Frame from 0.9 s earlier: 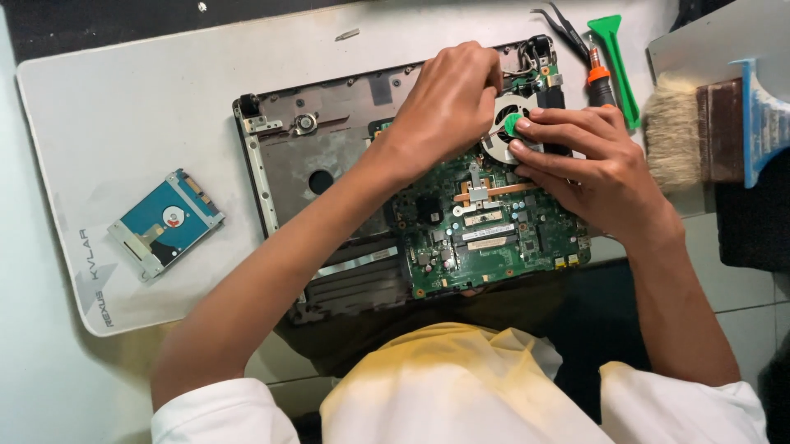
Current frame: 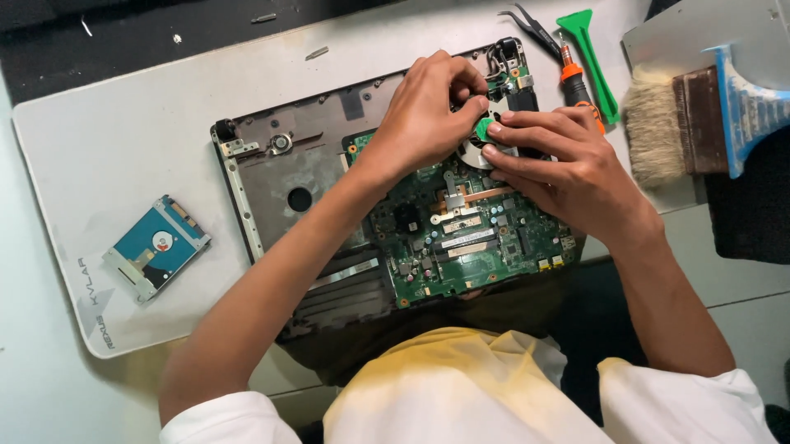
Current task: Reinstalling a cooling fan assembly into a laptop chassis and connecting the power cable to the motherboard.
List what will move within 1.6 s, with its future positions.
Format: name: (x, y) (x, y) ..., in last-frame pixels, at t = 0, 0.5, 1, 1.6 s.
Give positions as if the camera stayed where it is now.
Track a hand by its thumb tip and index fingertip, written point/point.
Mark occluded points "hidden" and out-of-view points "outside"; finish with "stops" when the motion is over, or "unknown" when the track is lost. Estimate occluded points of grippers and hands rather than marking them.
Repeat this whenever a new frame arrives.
thin black and white cable: (491, 80) (506, 70) (500, 72) (493, 76)
left hand: (478, 101)/(477, 99) (504, 60)/(512, 64) (502, 49)/(499, 58) (473, 55)/(509, 45)

